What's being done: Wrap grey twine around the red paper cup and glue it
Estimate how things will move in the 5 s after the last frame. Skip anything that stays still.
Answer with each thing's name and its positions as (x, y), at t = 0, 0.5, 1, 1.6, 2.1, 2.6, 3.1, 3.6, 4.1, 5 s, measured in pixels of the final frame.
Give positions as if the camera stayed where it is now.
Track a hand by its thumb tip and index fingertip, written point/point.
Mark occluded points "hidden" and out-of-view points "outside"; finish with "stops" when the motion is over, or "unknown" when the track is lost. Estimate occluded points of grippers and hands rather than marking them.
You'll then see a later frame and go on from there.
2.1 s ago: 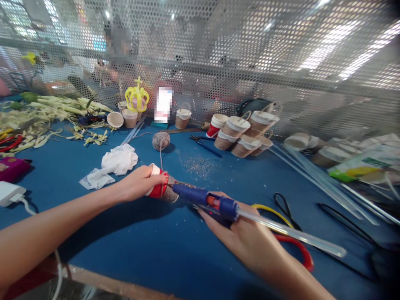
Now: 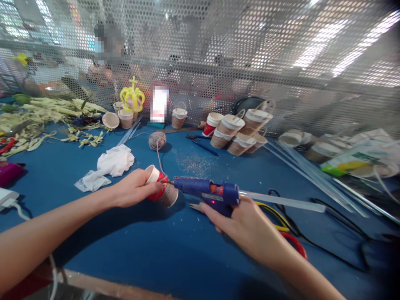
blue hot glue gun: (209, 193) (212, 191) (210, 198) (205, 205) (200, 211) (203, 200) (207, 190) (208, 188) (227, 169) (216, 163)
left hand: (163, 184)/(162, 195) (162, 186)/(161, 196) (164, 183)/(162, 194) (166, 181)/(168, 190) (163, 180)/(165, 191) (164, 180)/(165, 191) (161, 182)/(155, 193) (161, 182)/(155, 193) (163, 179)/(157, 189) (165, 187)/(153, 197)
right hand: (203, 204)/(207, 216) (203, 203)/(220, 224) (202, 207)/(205, 213) (202, 214)/(199, 213) (200, 218)/(197, 220) unknown

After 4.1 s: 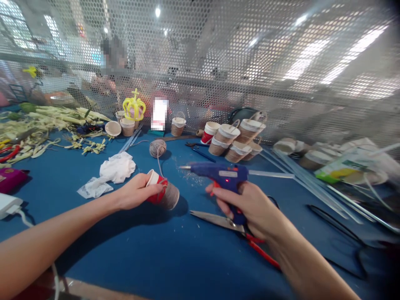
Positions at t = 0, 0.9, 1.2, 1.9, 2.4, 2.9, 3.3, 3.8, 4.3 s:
red paper cup wrapped with twine: (162, 191) (167, 196) (168, 198) (165, 200) (169, 203) (170, 203) (169, 201) stops
blue hot glue gun: (223, 177) (212, 173) stops
grey twine strand: (160, 167) (160, 167) (171, 170) (178, 179) (177, 179) (176, 178) (173, 177) (172, 177) (175, 177)
left hand: (164, 186)/(158, 196) (166, 193)/(155, 203) (167, 197)/(155, 206) (166, 187)/(165, 193) (168, 194)/(166, 202) (168, 197)/(161, 209) (167, 199)/(157, 211) (165, 202)/(154, 212) (164, 199)/(151, 209)
right hand: (210, 187)/(210, 194) (178, 167)/(174, 187) (168, 177)/(163, 178) (178, 166)/(180, 174) (176, 166)/(178, 175) (173, 170)/(176, 179) (171, 173)/(173, 182) (170, 176)/(171, 184) (174, 171)/(176, 181)

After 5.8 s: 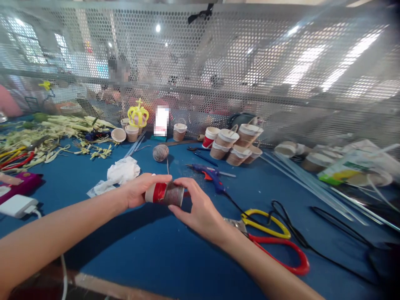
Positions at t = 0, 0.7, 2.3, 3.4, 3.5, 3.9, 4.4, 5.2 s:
blue hot glue gun: (211, 175) (211, 175) (201, 204) (201, 203) (201, 205) (203, 204) (204, 200) (204, 194)
left hand: (171, 177)/(170, 183) (167, 188)/(165, 193) unknown
right hand: (174, 205)/(174, 184) (172, 215)/(167, 184) (195, 213)/(194, 212) (195, 211)/(198, 215) (195, 213)/(198, 217) (197, 211)/(197, 214) (200, 205)/(202, 212) (202, 201)/(199, 207)

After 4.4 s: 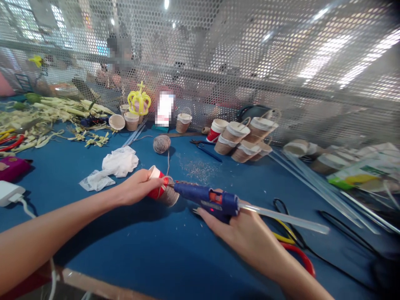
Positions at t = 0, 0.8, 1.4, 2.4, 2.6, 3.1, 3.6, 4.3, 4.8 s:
blue hot glue gun: (209, 200) (210, 194) (208, 203) (200, 217) (200, 216) (201, 215) (201, 214) (202, 214) (205, 208)
left hand: (168, 180)/(163, 193) (166, 182)/(165, 192) (167, 181)/(163, 193) (168, 179)/(167, 194) (167, 180)/(169, 192) (166, 180)/(169, 191) (167, 180)/(172, 192) (167, 182)/(172, 192) (166, 180)/(169, 192)
right hand: (203, 205)/(206, 212) (206, 201)/(201, 206) (202, 210)/(202, 213) (200, 219)/(197, 222) (202, 220)/(197, 221) (203, 219)/(198, 221) (201, 218)/(199, 221) (199, 219)/(197, 222) (201, 213)/(202, 218)

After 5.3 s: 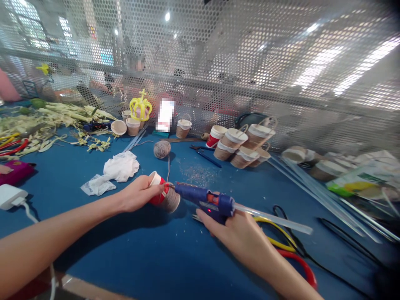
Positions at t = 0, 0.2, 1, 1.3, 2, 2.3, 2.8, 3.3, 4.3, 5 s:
red paper cup wrapped with twine: (164, 193) (164, 193) (161, 184) (164, 187) (173, 200) stops
blue hot glue gun: (208, 202) (208, 197) (212, 167) (214, 167) (216, 173) stops
grey twine strand: (169, 169) (169, 169) (169, 169) (169, 169) (174, 177) (176, 182) (178, 183) (177, 180) (173, 180) (173, 181)
left hand: (165, 188)/(164, 197) (164, 187)/(162, 198) (161, 174)/(161, 184) (165, 178)/(166, 190) (168, 194)/(158, 207) (170, 189)/(164, 200) (168, 191)/(164, 199) (170, 194)/(165, 205) (167, 191)/(167, 199) (168, 215)/(168, 204)
right hand: (203, 207)/(201, 211) (199, 206)/(205, 215) (207, 172)/(207, 171) (212, 169)/(215, 173) (172, 181)/(165, 178) (177, 180)/(177, 186) (178, 175)/(179, 181) (176, 179)/(177, 185) (174, 179)/(176, 188) (173, 180)/(175, 188)

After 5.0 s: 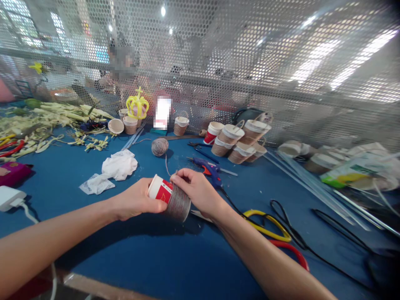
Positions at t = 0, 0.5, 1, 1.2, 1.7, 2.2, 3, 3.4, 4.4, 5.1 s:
red paper cup wrapped with twine: (170, 198) (169, 198) (170, 199) (170, 199) (170, 197) (167, 192) (163, 192) (162, 190) (157, 189) (158, 188)
blue hot glue gun: (211, 169) (211, 169) (211, 169) (211, 169) (211, 169) (211, 169) (211, 169) (210, 169) (199, 205) (195, 213)
grey twine strand: (171, 178) (170, 177) (172, 177) (171, 177) (170, 176) (163, 166) stops
left hand: (167, 211)/(167, 201) (167, 207)/(169, 200) (163, 216)/(164, 207) (166, 217)/(165, 206) (170, 217)/(167, 207) (168, 180)/(169, 187) (167, 180)/(166, 186) (166, 181)/(168, 187) (162, 177)/(163, 186) (162, 176)/(160, 185)
right hand: (171, 177)/(173, 185) (171, 176)/(173, 186) (173, 176)/(174, 184) (172, 176)/(173, 184) (177, 170)/(174, 181) (174, 204)/(174, 179) (173, 200)/(175, 178) (208, 175)/(216, 178) (193, 212)/(196, 216) (195, 218)/(198, 224)

